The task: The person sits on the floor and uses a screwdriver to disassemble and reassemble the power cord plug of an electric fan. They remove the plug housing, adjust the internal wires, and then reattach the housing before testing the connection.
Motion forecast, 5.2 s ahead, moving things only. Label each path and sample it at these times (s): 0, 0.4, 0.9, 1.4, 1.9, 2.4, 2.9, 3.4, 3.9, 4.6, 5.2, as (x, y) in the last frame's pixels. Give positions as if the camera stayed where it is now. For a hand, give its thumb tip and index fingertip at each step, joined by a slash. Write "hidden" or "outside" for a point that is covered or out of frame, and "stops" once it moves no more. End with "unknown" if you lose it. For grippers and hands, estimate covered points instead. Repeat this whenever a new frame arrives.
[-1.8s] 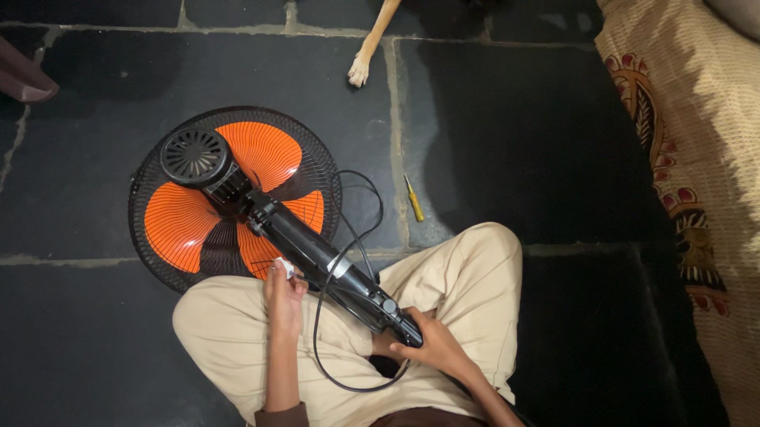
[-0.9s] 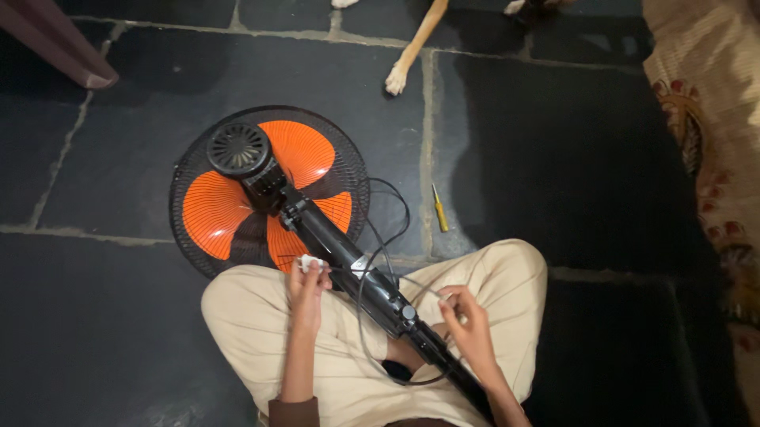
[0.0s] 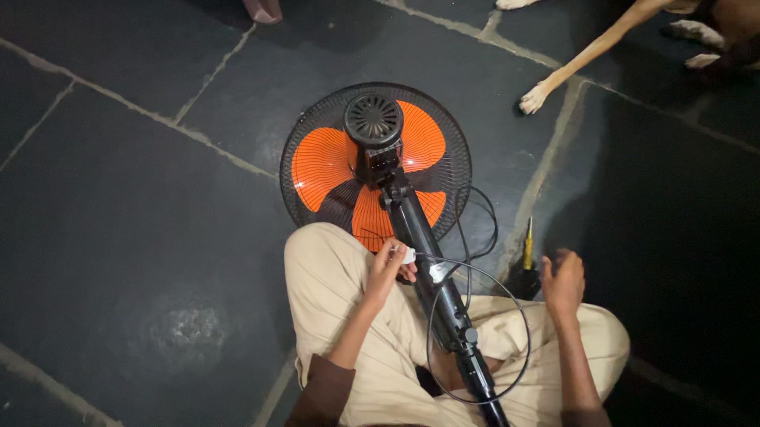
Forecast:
black pedestal fan with orange blades: (397, 197) (397, 197) (401, 191) (401, 191) (400, 196) (395, 174) (404, 177) (403, 173) stops
yellow screwdriver: (527, 247) (527, 247) (534, 241) (535, 237) (545, 238) (582, 315) (505, 343) (559, 369) hidden hidden hidden
black power cord with white plug: (465, 266) (479, 267) (479, 267) (479, 267) (479, 267) (479, 267) (479, 267) (479, 267) (489, 256) (496, 229) (529, 210)
left hand: (404, 246)/(407, 251) (405, 241)/(397, 232) (397, 202)/(384, 190) (399, 199)/(381, 189) (397, 203)/(387, 195) (423, 251)/(414, 242) (434, 271)/(463, 269) (427, 262)/(451, 263) (412, 246)/(451, 248) (415, 250)/(454, 250) (415, 252)/(457, 250)
right hand: (543, 256)/(561, 250) (525, 256)/(552, 249) (526, 256)/(548, 251) (520, 250)/(539, 252) (548, 250)/(551, 253) (611, 322)/(611, 317) (532, 357)/(532, 353) (595, 337)/(582, 332) (518, 278)/(524, 281) (573, 225)/(574, 230) (569, 251)/(584, 250)

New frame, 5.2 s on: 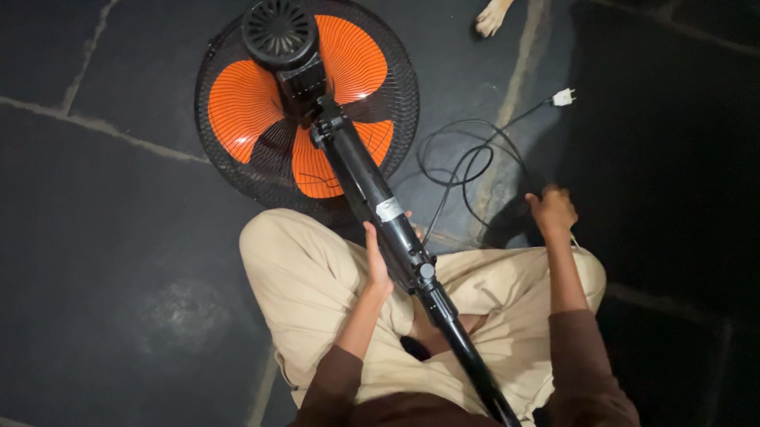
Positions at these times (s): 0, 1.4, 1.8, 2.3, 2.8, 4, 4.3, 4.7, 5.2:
yellow screwdriver: hidden (448, 300) (442, 293) (434, 290) (429, 287) (417, 280) (421, 281) (418, 280) (429, 281)
left hand: (361, 222)/(410, 211) (374, 236)/(421, 220) stops
right hand: (532, 193)/(548, 190) (460, 309)/(466, 303) (441, 298)/(450, 286) (436, 295)/(436, 283) (445, 299)/(432, 283) (445, 296)/(427, 280) (445, 300)/(433, 287) (442, 295)/(430, 280) (427, 291)/(436, 277)

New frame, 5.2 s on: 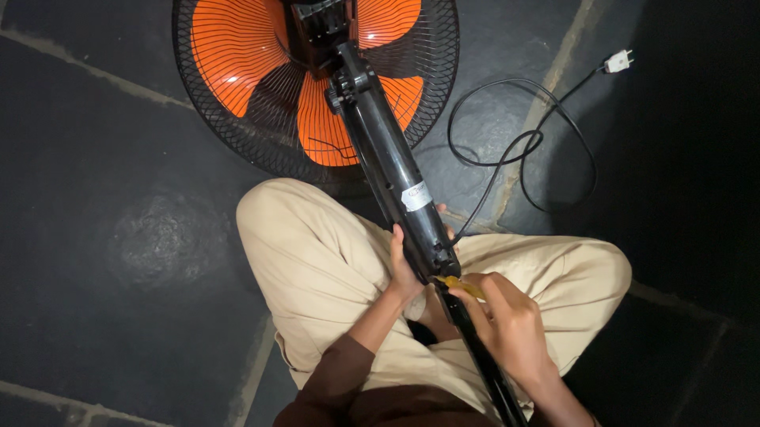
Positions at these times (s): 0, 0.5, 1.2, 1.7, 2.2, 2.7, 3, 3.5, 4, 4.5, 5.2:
yellow screwdriver: (460, 285) (461, 287) (440, 281) (448, 280) (440, 277) (441, 281) (443, 281) (436, 279) (447, 277) (505, 342) (459, 334)
right hand: (457, 295)/(468, 282) (459, 296)/(471, 283) (472, 305)/(454, 282) (448, 290)/(473, 285) (463, 300)/(452, 283) (448, 290)/(462, 288) (442, 285)/(464, 289) (445, 291)/(453, 288) (472, 302)/(458, 289) (496, 346)/(503, 328) (454, 339)/(464, 329)

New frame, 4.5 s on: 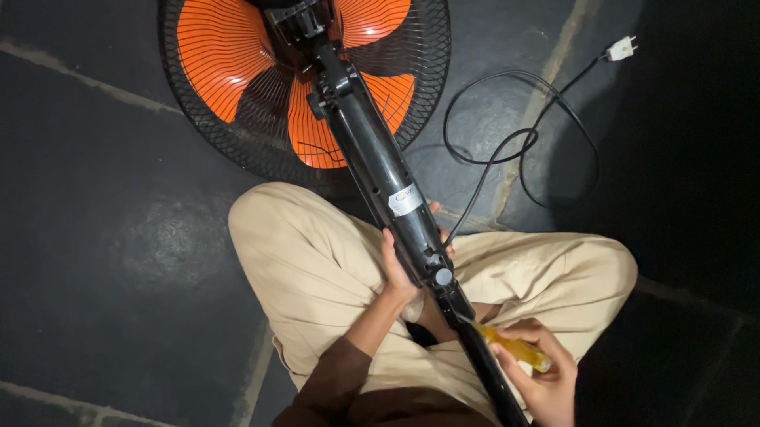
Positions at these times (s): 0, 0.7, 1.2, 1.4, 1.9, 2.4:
yellow screwdriver: (505, 343) (456, 337) (456, 335) (467, 343) (461, 325) (451, 317)
right hand: (495, 347)/(502, 329) (451, 342)/(460, 333) (450, 341)/(455, 330) (461, 347)/(471, 334) (456, 329)/(464, 321) (441, 319)/(450, 312)

